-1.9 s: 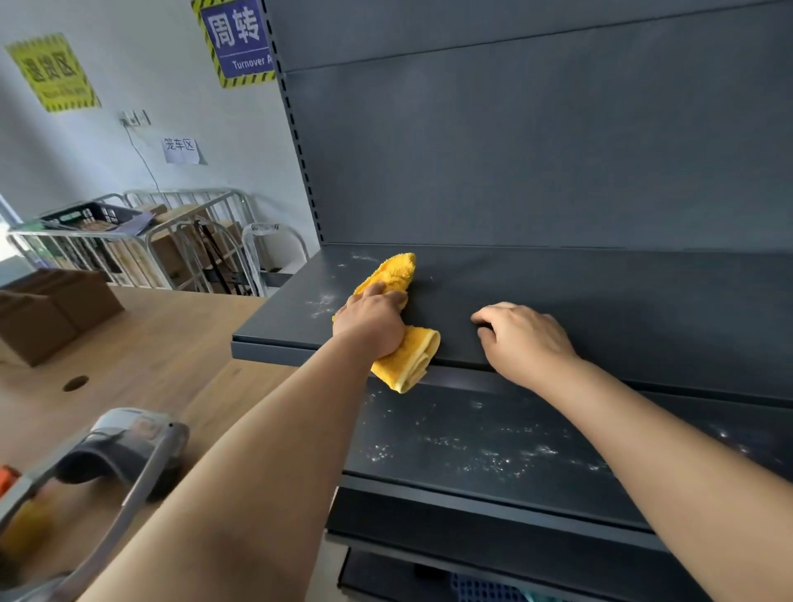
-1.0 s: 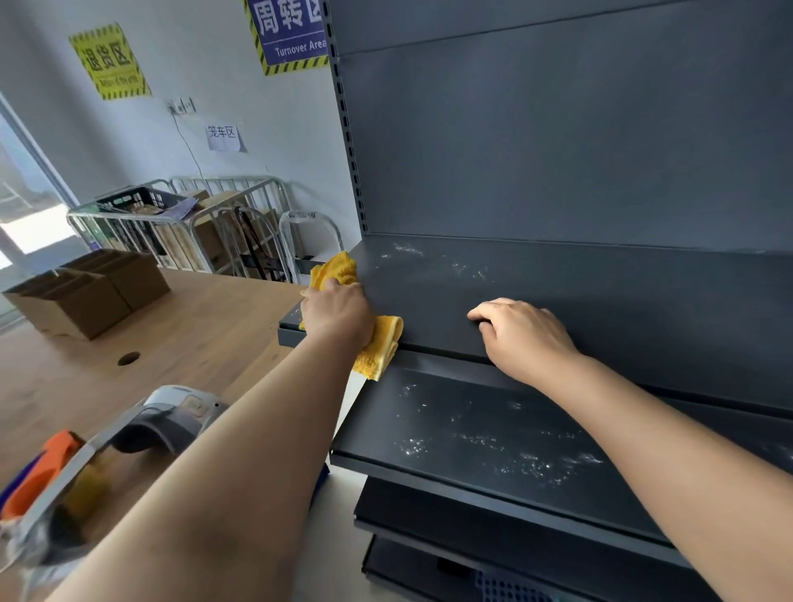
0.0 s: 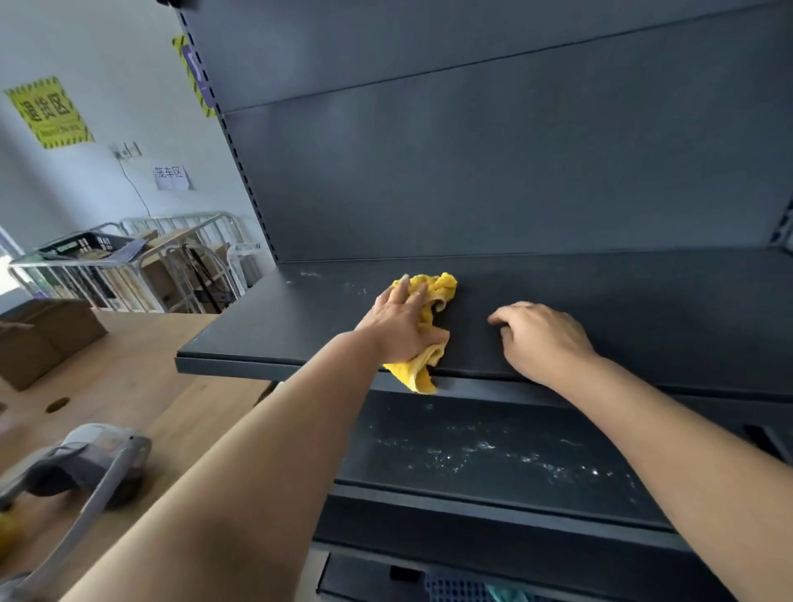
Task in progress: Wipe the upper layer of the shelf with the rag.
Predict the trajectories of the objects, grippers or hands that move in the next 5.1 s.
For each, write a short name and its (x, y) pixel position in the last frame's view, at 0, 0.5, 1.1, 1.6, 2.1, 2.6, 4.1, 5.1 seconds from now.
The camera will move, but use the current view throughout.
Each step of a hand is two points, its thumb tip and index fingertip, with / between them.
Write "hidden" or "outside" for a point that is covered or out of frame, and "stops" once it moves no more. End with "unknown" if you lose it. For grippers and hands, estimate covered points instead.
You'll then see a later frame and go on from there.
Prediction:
yellow rag: (419, 328) (403, 298) (333, 277) (283, 280) (234, 318) (296, 335) (466, 298) (616, 273)
left hand: (449, 331)/(429, 286) (407, 292)/(414, 285) (333, 270)/(340, 270) (278, 285)/(279, 282) (216, 322)/(223, 317) (306, 324)/(303, 325) (474, 288)/(460, 287) (627, 264)/(621, 254)
right hand: (508, 322)/(488, 312) (466, 318)/(452, 307) (370, 293)/(363, 288) (340, 298)/(341, 295) (337, 320)/(339, 315) (410, 346)/(407, 334) (621, 331)/(618, 321) (763, 313)/(750, 302)

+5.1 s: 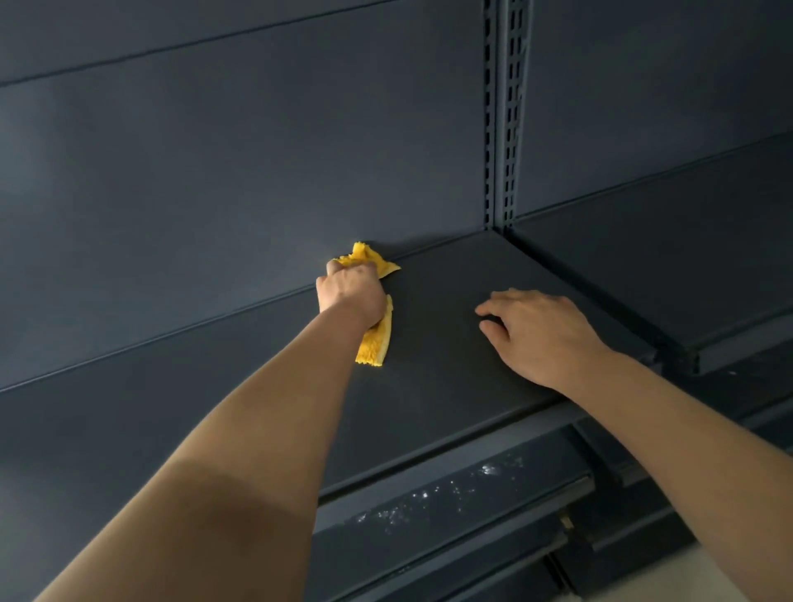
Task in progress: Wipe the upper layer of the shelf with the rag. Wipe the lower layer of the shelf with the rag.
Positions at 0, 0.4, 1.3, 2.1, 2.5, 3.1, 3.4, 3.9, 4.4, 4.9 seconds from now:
yellow rag: (370, 295) (464, 276) (489, 357) outside outside outside outside outside outside (104, 563)
left hand: (375, 285)/(369, 272) (466, 269)/(474, 246) (482, 345)/(483, 325) outside outside outside outside outside/(118, 600) outside/(77, 600) (115, 556)/(113, 541)
right hand: (483, 317)/(474, 303) (561, 310)/(541, 297) (582, 379)/(558, 356) outside outside outside outside outside outside (200, 579)/(209, 563)

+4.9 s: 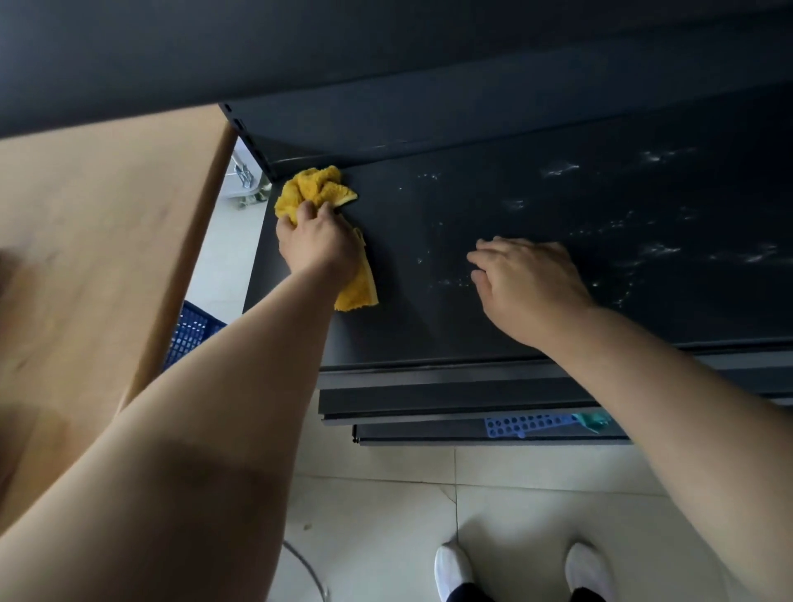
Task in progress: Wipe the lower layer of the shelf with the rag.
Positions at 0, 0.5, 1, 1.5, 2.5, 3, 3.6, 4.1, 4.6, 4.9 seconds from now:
yellow rag: (325, 226) (420, 203) (502, 204) (452, 258) (398, 277) (576, 255) (582, 258) (543, 203) (614, 174) (702, 177)
left hand: (341, 219)/(329, 206) (438, 195)/(429, 169) (520, 204)/(512, 165) (447, 269)/(453, 228) (415, 293)/(395, 251) (595, 282)/(576, 229) (456, 284)/(460, 226) (465, 246)/(468, 193) (491, 230)/(479, 203) (541, 230)/(532, 205)
right hand: (476, 267)/(471, 258) (556, 278)/(531, 240) (615, 285)/(589, 239) (542, 322)/(513, 279) (647, 334)/(609, 284) (753, 329)/(714, 278) (524, 292)/(542, 221) (511, 223)/(509, 170) (603, 181)/(593, 137) (688, 192)/(688, 133)

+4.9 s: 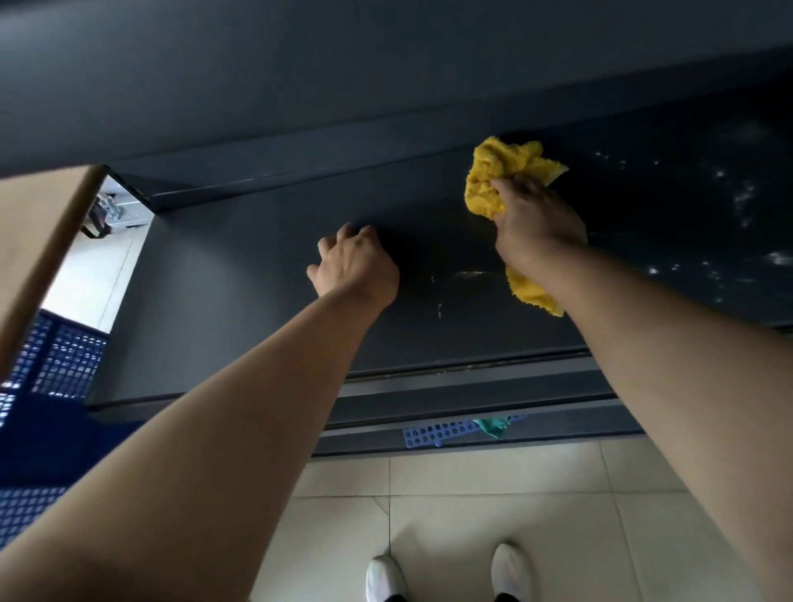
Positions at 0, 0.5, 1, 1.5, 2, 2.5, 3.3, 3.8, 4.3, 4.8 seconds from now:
yellow rag: (514, 205) (525, 232) (398, 279) (487, 291) (669, 270) (601, 273) (497, 288) (585, 234) (574, 198) (459, 260)
left hand: (370, 257)/(372, 233) (336, 290)/(347, 261) (292, 323)/(304, 296) (397, 312)/(402, 280) (513, 308)/(498, 275) (438, 287)/(434, 262) (553, 275)/(496, 228) (628, 220)/(584, 174) (616, 181)/(575, 145) (473, 252)/(441, 215)
right hand: (503, 218)/(500, 167) (492, 244)/(497, 201) (368, 312)/(365, 261) (476, 325)/(463, 263) (656, 304)/(648, 239) (579, 307)/(565, 247) (670, 296)/(648, 245) outside/(788, 207) (760, 245)/(740, 197) (616, 270)/(587, 235)

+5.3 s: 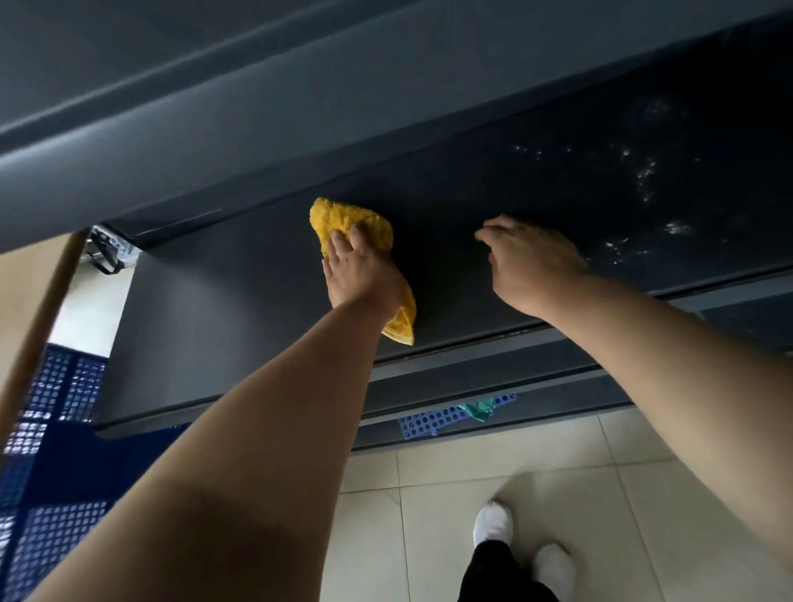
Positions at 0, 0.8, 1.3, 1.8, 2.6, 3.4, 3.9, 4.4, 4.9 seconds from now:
yellow rag: (365, 258) (421, 246) (338, 325) (351, 287) (548, 185) (688, 119) (712, 173) (551, 266) (676, 258)
left hand: (376, 253)/(342, 220) (431, 243)/(406, 201) (344, 326)/(316, 284) (363, 291)/(334, 243) (568, 158)/(531, 125) (721, 106)/(717, 67) (709, 180)/(735, 117) (555, 275)/(546, 215) (691, 266)/(676, 199)
right hand: (497, 255)/(477, 225) (531, 264)/(499, 243) (437, 313)/(429, 298) (477, 277)/(473, 261) (757, 186)/(738, 164) outside outside/(788, 176) outside/(765, 232) outside

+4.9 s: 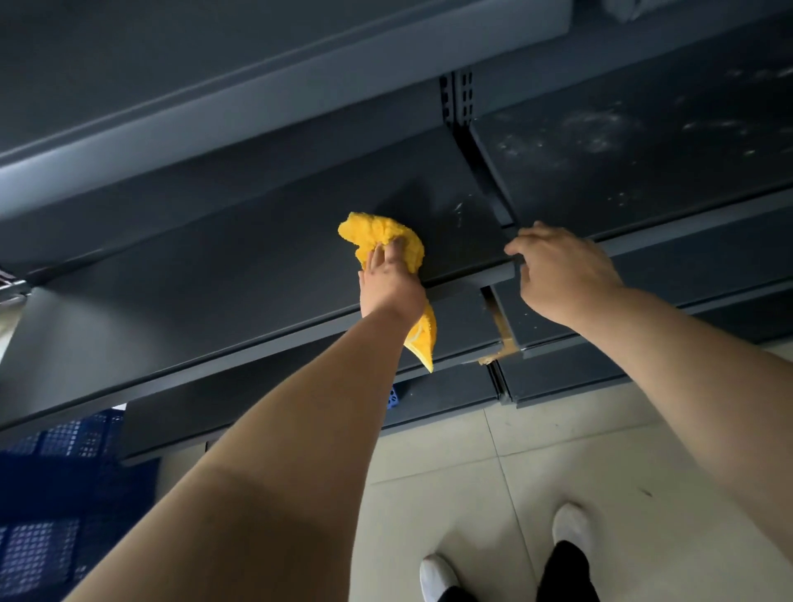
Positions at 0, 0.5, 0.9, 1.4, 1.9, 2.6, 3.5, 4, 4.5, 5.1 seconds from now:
yellow rag: (394, 273) (466, 219) (442, 192) (429, 168) (451, 234) (466, 295) (572, 188) (527, 180) (528, 144) (657, 110)
left hand: (399, 278)/(391, 232) (470, 228)/(468, 179) (441, 193)/(441, 155) (433, 168)/(429, 136) (461, 228)/(443, 194) (462, 255)/(452, 234) (583, 196)/(577, 160) (544, 160)/(527, 136) (544, 124)/(527, 98) (685, 97)/(671, 69)
right hand: (531, 266)/(506, 241) (588, 225)/(552, 206) (552, 215)/(522, 198) (548, 213)/(521, 198) (563, 247)/(536, 219) (562, 272)/(535, 243) (725, 192)/(689, 174) (689, 178)/(656, 156) (674, 157)/(646, 155) outside

